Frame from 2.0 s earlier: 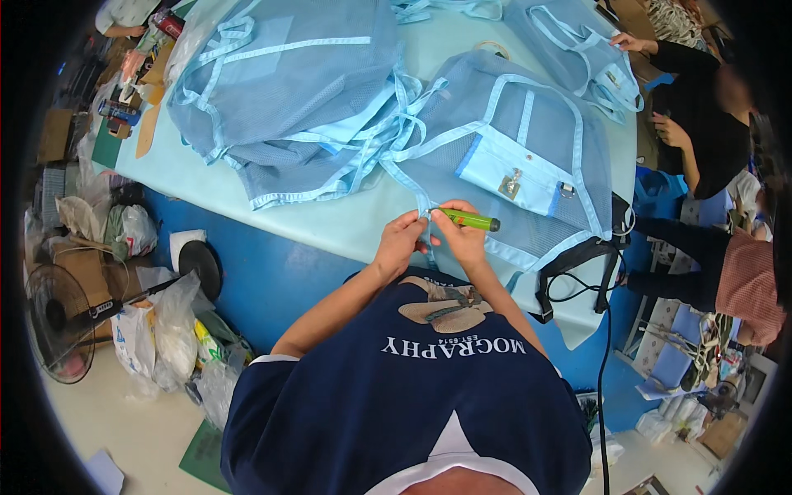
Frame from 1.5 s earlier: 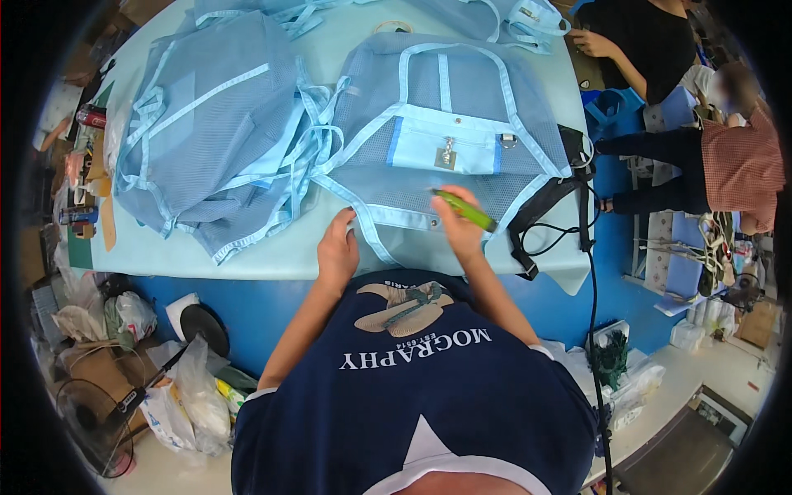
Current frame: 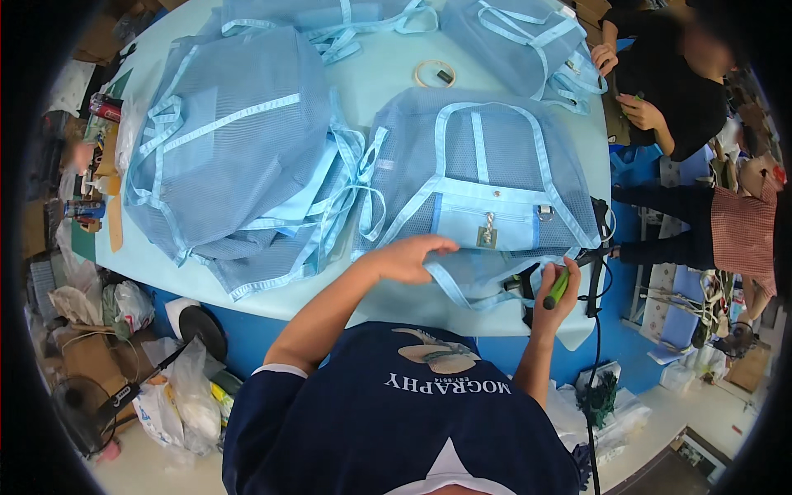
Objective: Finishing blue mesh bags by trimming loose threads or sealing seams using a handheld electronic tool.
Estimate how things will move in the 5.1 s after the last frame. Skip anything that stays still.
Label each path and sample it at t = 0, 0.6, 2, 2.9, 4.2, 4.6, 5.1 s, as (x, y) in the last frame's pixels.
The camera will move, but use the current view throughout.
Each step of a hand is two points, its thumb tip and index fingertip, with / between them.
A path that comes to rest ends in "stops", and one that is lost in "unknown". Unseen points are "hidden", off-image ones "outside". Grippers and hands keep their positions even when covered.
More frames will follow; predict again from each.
green handheld thread-burning tool: (557, 287) (528, 287) (485, 259) (476, 262) (472, 266) (457, 271) (447, 245)
blue mesh bag with pocket: (485, 192) (483, 201) (484, 214) (486, 217) (480, 220) (481, 211) (478, 207)
left hand: (439, 272)/(453, 252) (448, 192)/(447, 179) (441, 236)/(450, 226) (434, 243)/(445, 233) (431, 252)/(440, 240) (418, 243)/(411, 237) (413, 269)/(418, 253)
right hand: (553, 265)/(568, 256) (518, 263)/(539, 243) (459, 242)/(466, 229) (451, 247)/(454, 233) (448, 251)/(453, 237) (437, 260)/(443, 244) (427, 240)/(430, 232)

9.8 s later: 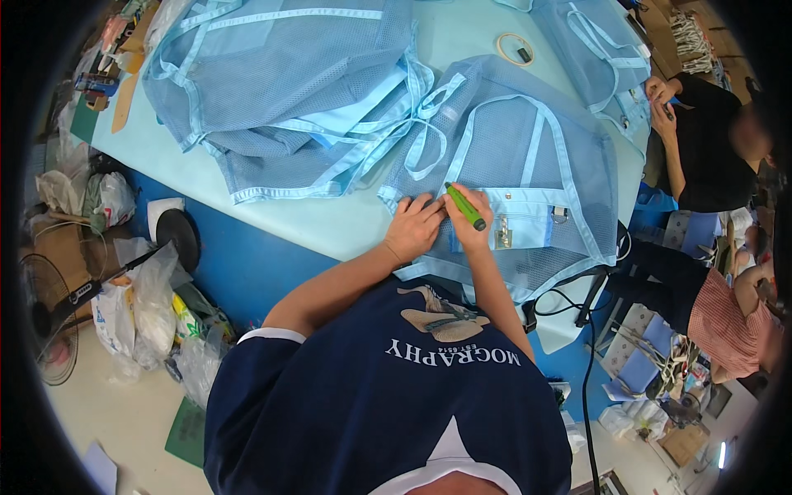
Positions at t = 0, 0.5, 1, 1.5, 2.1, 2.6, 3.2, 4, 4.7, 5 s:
green handheld thread-burning tool: (465, 207) (465, 204) (473, 203) (476, 204) (479, 204) (479, 202) (481, 202) (470, 201) (491, 230) (469, 201)
right hand: (450, 197)/(456, 188) (449, 196)/(456, 185) (454, 195)/(461, 185) (457, 197)/(462, 185) (461, 196)/(467, 187) (460, 195)/(465, 186) (461, 195)/(466, 187) (453, 196)/(458, 188) (476, 219)/(481, 212) (451, 196)/(457, 186)

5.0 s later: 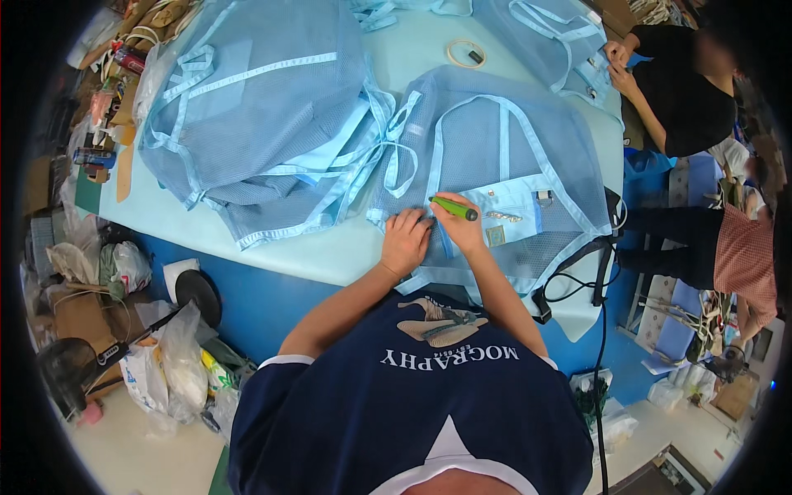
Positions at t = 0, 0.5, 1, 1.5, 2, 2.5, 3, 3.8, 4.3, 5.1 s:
green handheld thread-burning tool: (454, 208) (443, 207) (546, 285) (525, 304) (601, 257) (549, 244) (568, 183) (573, 196) (587, 206) (549, 289)
blue mesh bag with pocket: (493, 183) (493, 183) (499, 188) (494, 193) (504, 163) (498, 152) (494, 148) (499, 149) (505, 157) (493, 179)
left hand: (429, 232)/(433, 221) (424, 230)/(428, 219) (397, 246)/(411, 227) (411, 280)/(435, 265) (448, 152)/(446, 159) (422, 148)/(435, 166) (405, 136)/(411, 152) (428, 170)/(433, 150) (442, 183)/(447, 175) (396, 307)/(416, 302)
right hand: (436, 206)/(440, 196) (429, 205)/(435, 195) (548, 264)/(562, 253) (523, 286)/(545, 283) (590, 229)/(610, 219) (544, 227)/(558, 218) (550, 181)/(560, 167) (557, 187)/(569, 173) (569, 199)/(577, 180) (538, 274)/(555, 269)

